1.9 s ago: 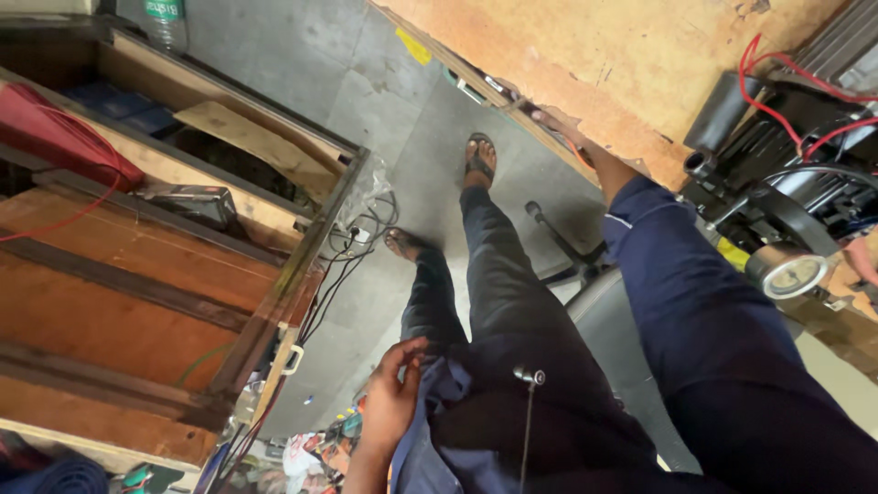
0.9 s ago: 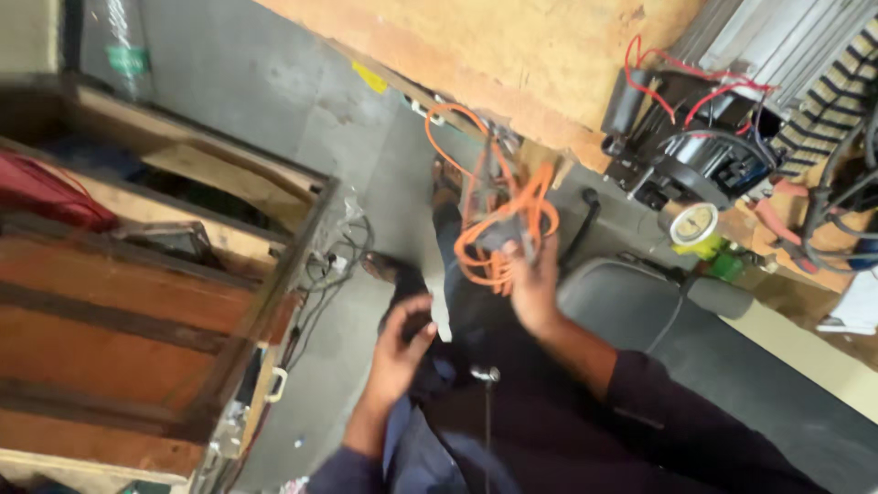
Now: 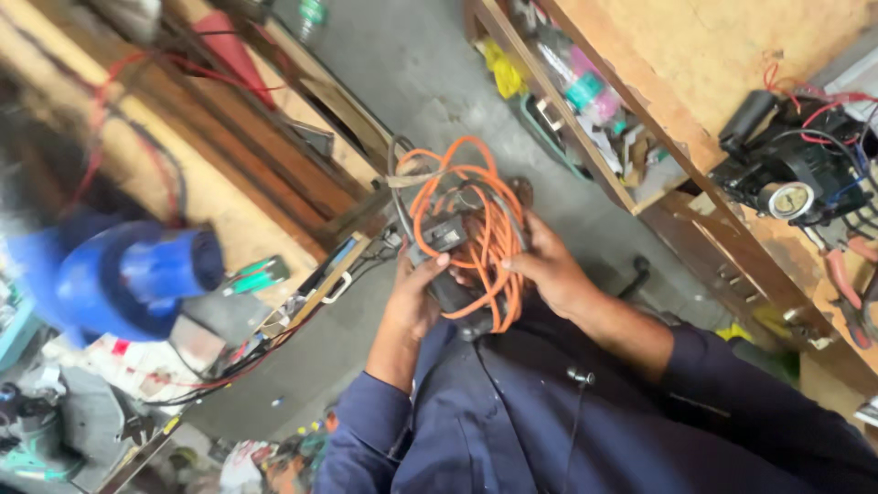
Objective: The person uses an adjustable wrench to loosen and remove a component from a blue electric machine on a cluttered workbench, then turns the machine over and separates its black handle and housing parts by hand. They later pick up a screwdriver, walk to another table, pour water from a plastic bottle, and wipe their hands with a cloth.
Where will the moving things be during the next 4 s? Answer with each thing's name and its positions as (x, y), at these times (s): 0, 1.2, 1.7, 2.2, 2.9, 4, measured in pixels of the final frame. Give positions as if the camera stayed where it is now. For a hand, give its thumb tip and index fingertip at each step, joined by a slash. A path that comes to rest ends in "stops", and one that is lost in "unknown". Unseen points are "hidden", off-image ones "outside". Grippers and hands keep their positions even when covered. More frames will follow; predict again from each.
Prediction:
coiled orange power cord: (483, 240) (298, 14) outside (212, 147) outside outside
black plastic machine handle: (453, 274) (252, 38) (225, 0) (291, 276) outside outside
left hand: (454, 239)/(451, 212) (212, 69)/(234, 41) (168, 24)/outside (163, 290)/(101, 222) outside outside

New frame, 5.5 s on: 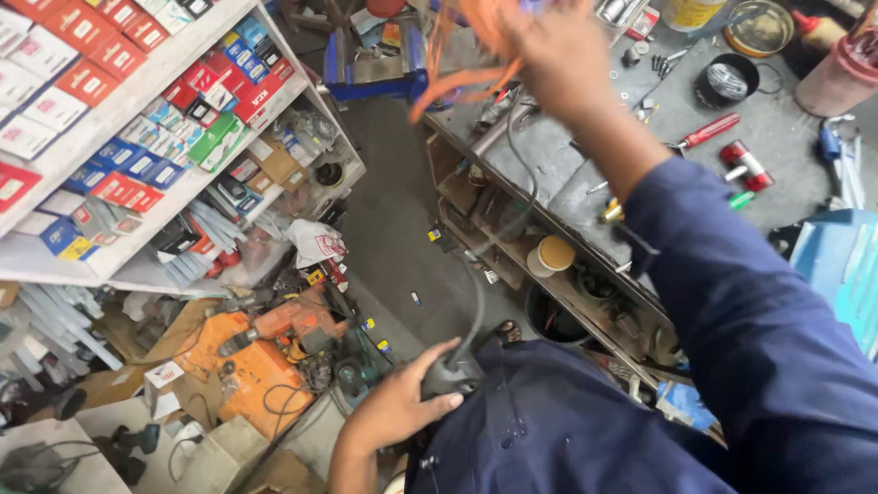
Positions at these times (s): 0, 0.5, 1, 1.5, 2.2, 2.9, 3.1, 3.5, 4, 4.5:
black plastic machine handle: (446, 380) (457, 249) (591, 286) (630, 314) (663, 245) (648, 225) (663, 225) (628, 232) (636, 224) (634, 232)
left hand: (457, 403)/(453, 345) (441, 245)/(440, 217) (564, 259)/(598, 240) (596, 286)/(607, 276) (677, 299)/(660, 266) (659, 199)/(676, 161) (656, 210)/(695, 173) (641, 214)/(663, 186) (643, 207)/(676, 178) (640, 210)/(661, 176)

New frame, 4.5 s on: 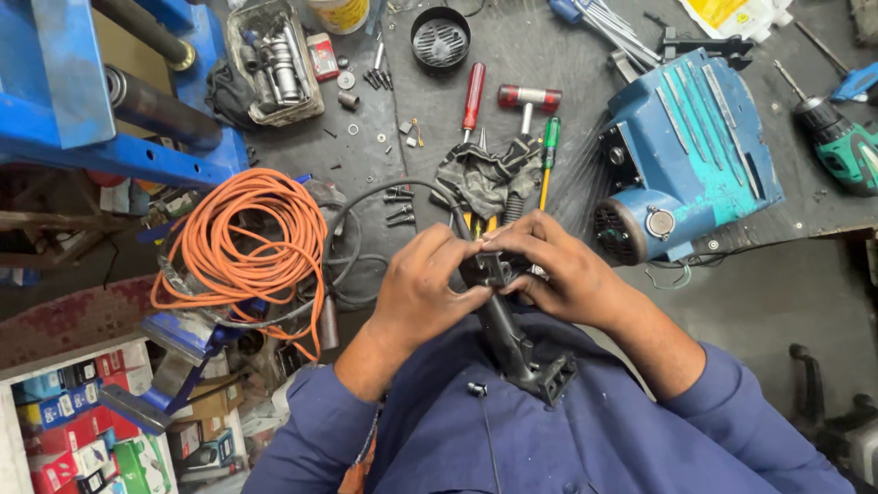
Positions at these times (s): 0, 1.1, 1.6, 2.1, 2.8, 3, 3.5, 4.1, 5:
black plastic machine handle: (505, 327) (527, 342) (528, 314) (546, 331) (750, 231) (740, 184) (732, 173) stops
dirty grey rag: (490, 173) (490, 173) (490, 173) (490, 173) (490, 173) (490, 173) (493, 173) (774, 285) (505, 173)
left hand: (488, 281)/(474, 248) (506, 294)/(481, 265) (512, 289)/(467, 261) (458, 280)/(499, 258) (610, 210)/(640, 193) (639, 207)/(644, 238) (503, 186)/(488, 154) (740, 238)/(755, 259) (480, 197)/(499, 122)
right hand: (506, 287)/(487, 239) (515, 313)/(509, 262) (540, 272)/(532, 231) (522, 274)/(483, 242) (869, 196)/(846, 133) (798, 139)/(792, 91) (818, 127)/(864, 67) (777, 321)/(876, 288) (749, 310)/(547, 241)

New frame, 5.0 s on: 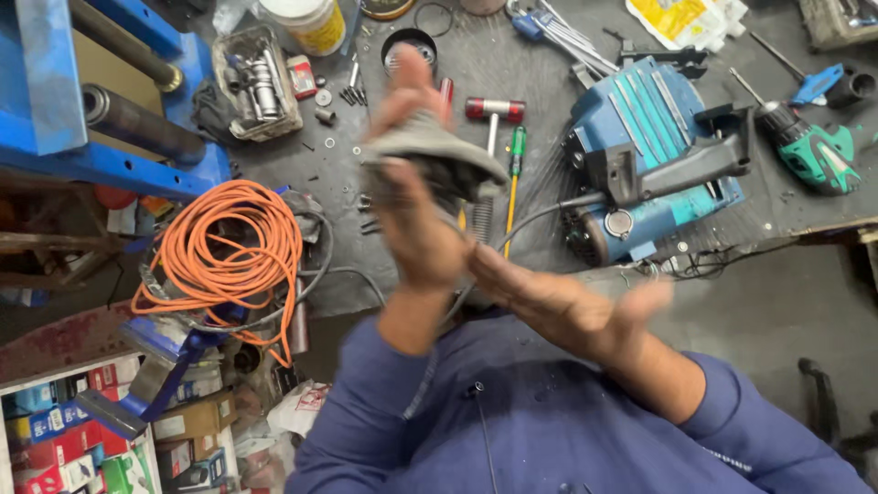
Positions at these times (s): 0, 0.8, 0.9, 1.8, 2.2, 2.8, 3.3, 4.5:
black plastic machine handle: (679, 172) (679, 172) (679, 172) (662, 170) (687, 169) (775, 141) (689, 188) (667, 185)
dirty grey rag: (432, 162) (419, 143) (413, 143) (381, 142) stops
red-handled screwdriver: (446, 99) (446, 99) (446, 99) (438, 126) (472, 113) outside outside outside
left hand: (403, 182)/(429, 116) (455, 126)/(432, 122) (438, 114)/(407, 97) (431, 180)/(407, 156) (454, 152)/(468, 153) (725, 186)/(752, 149) (670, 191)/(677, 177) (659, 210)/(668, 156)
right hand: (668, 287)/(491, 233) (653, 202)/(811, 147) (695, 216)/(846, 173) (665, 212)/(652, 175) (703, 199)/(687, 165) outside outside outside

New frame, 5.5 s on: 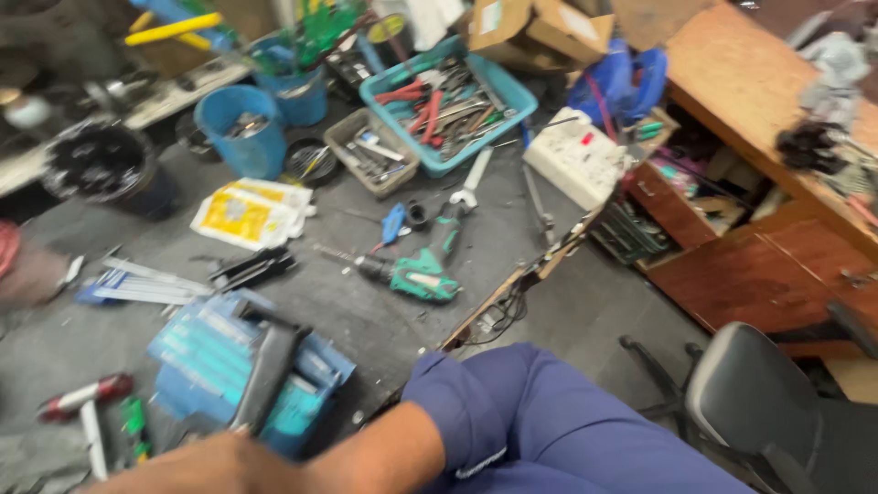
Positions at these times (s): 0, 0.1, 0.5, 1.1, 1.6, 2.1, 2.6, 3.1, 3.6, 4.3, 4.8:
black plastic machine handle: (270, 368) (265, 369) (219, 379) (225, 412) (237, 402) (246, 387) (251, 376) (257, 376) (252, 379) (238, 388) (245, 391)
red-handled screwdriver: outside outside outside (212, 470) (233, 463) (237, 466) (246, 412) (328, 271) (321, 297) (283, 345) (283, 345)
left hand: (263, 459)/(247, 411) (252, 480)/(236, 434) (248, 445)/(222, 448) (244, 440)/(224, 437) (248, 436)/(224, 432) (254, 441)/(230, 436) (250, 438)/(224, 433) (253, 434)/(230, 436) (240, 432)/(228, 434) (245, 439)/(227, 422) (170, 444)/(183, 412)
right hand: outside outside outside (232, 480)/(214, 456) (232, 482)/(208, 462) (230, 466)/(207, 454) (255, 423)/(234, 414) (352, 305)/(344, 291) (374, 321)/(342, 295) (285, 419)/(243, 401) (218, 476)/(216, 428)

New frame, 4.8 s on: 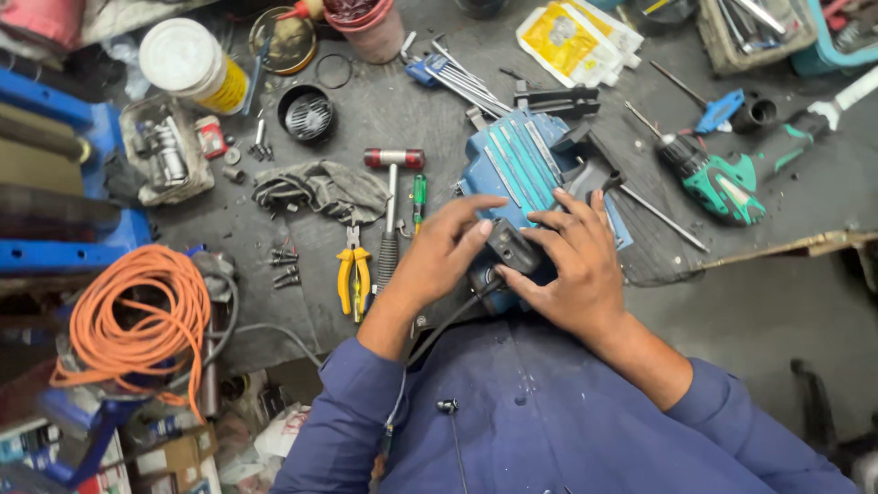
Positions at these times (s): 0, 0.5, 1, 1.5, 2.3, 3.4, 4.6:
black plastic machine handle: (556, 213) (564, 221) (576, 219) (573, 222) (576, 208) (531, 268) (593, 236)
black handle cover half: hidden hidden hidden hidden hidden (554, 313) (660, 217)
left hand: (478, 225)/(492, 205) (502, 264)/(518, 223) (509, 284)/(525, 232) (581, 172)/(607, 126) (622, 203)/(588, 188) (572, 334)/(540, 334) (600, 285)/(581, 262)
right hand: (505, 270)/(525, 232) (515, 269)/(533, 241) (528, 289)/(550, 247) (588, 169)/(608, 158) (637, 157)/(614, 138) (589, 308)/(596, 275) (707, 196)/(691, 107)

